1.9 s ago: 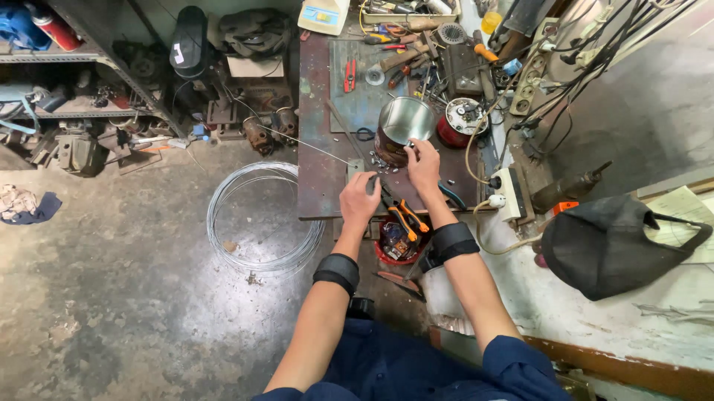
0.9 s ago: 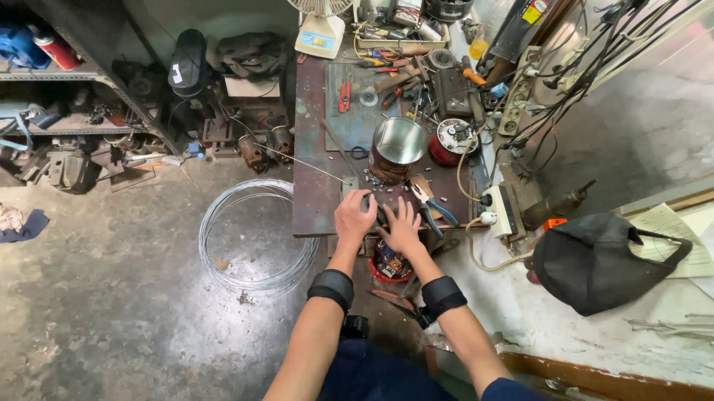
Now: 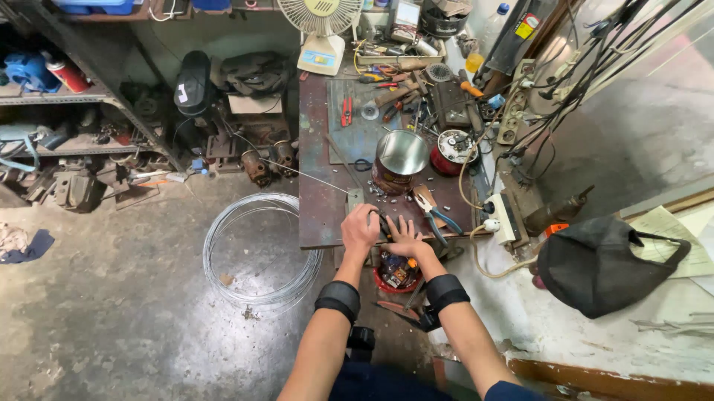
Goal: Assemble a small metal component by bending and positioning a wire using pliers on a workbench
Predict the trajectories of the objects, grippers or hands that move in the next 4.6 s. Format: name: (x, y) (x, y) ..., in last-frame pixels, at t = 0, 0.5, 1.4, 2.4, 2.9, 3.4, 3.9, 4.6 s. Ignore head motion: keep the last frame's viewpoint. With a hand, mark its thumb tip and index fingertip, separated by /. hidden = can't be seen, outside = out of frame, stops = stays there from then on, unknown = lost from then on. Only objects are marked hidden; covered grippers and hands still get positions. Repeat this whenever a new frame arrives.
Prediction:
long thin wire strand: (306, 175) (306, 173) (305, 172) (301, 174) (295, 200) (282, 247) (256, 271) (209, 287)
left hand: (374, 210)/(375, 208) (374, 211)/(377, 209) (379, 211)/(377, 207) (349, 194)/(351, 193) (346, 195)/(352, 193) (323, 219)/(326, 209) (277, 245)/(278, 240) (237, 238)/(237, 228)

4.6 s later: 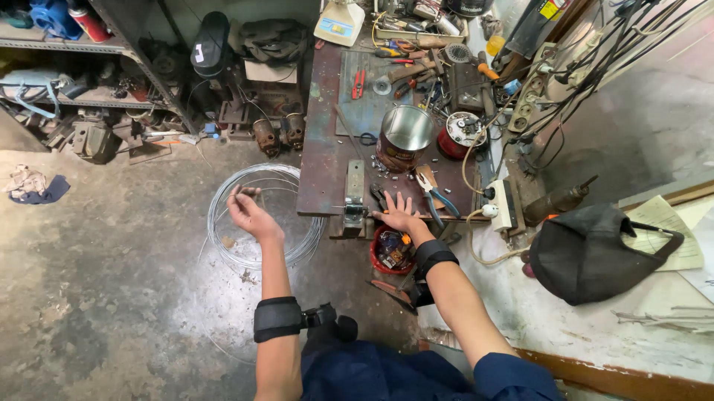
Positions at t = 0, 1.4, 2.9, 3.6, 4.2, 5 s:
long thin wire strand: (209, 239) (215, 374) (225, 367) (211, 357) (160, 233) (177, 203)
metal crank handle of winding jig: (369, 226) (369, 230) (368, 206) (367, 204) (366, 224) (371, 204)
left hand: (239, 195)/(240, 186) (345, 219)/(346, 211) (341, 218)/(343, 210) (341, 219)/(343, 210) (342, 216)/(344, 210) (341, 219)/(341, 217)
right hand: (371, 215)/(386, 192) (365, 234)/(372, 220) (367, 217)/(372, 185) (365, 224)/(369, 190) (365, 251)/(370, 230) (380, 200)/(380, 194)

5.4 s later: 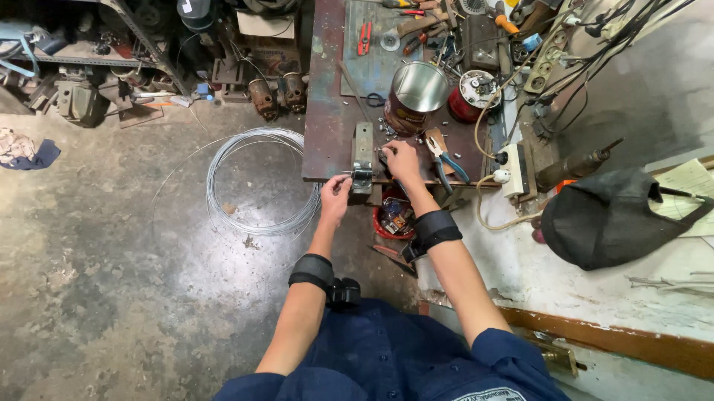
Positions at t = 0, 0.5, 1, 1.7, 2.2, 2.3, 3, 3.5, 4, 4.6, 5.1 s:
metal crank handle of winding jig: (380, 159) (377, 194) (382, 162) (376, 188) (385, 163) (383, 153) (380, 184) (381, 156) (382, 177) (377, 182) (381, 152)
right hand: (384, 149)/(385, 147) (382, 204)/(382, 201) (394, 155)/(393, 150) (383, 192)/(382, 192) (395, 156)/(396, 153) (393, 143)/(393, 139) (390, 191)/(391, 192) (383, 145)/(382, 140) (391, 185)/(390, 178) (383, 190)/(383, 187) (387, 143)/(386, 139)

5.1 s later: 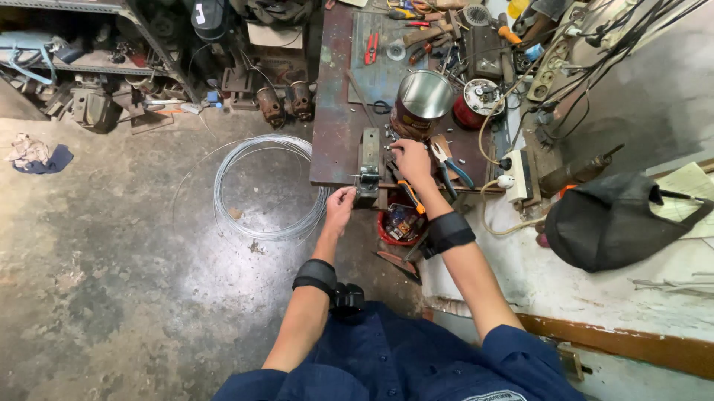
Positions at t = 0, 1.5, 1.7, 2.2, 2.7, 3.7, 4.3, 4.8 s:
long thin wire strand: (183, 184) (190, 178) (194, 182) (307, 250) stops
metal crank handle of winding jig: (387, 159) (385, 198) (392, 170) (384, 185) (389, 165) (390, 162) (381, 193) (389, 158)
right hand: (393, 151)/(392, 147) (396, 207)/(394, 201) (402, 168)/(400, 161) (394, 193)/(391, 192) (400, 163)/(396, 154) (399, 152)/(398, 148) (389, 204)/(389, 203) (398, 146)/(396, 143)

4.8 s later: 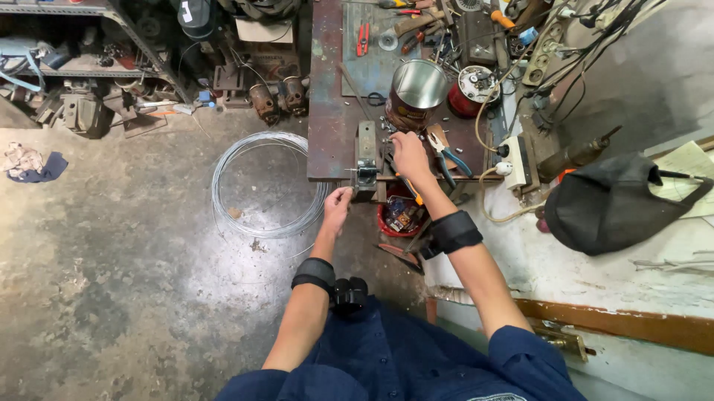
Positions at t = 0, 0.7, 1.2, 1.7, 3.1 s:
metal crank handle of winding jig: (385, 154) (380, 188) (379, 169) (381, 180) (384, 155)
right hand: (393, 141)/(391, 138) (391, 195)/(394, 192) (383, 160)/(385, 160) (392, 185)/(393, 181) (390, 144)/(390, 142)

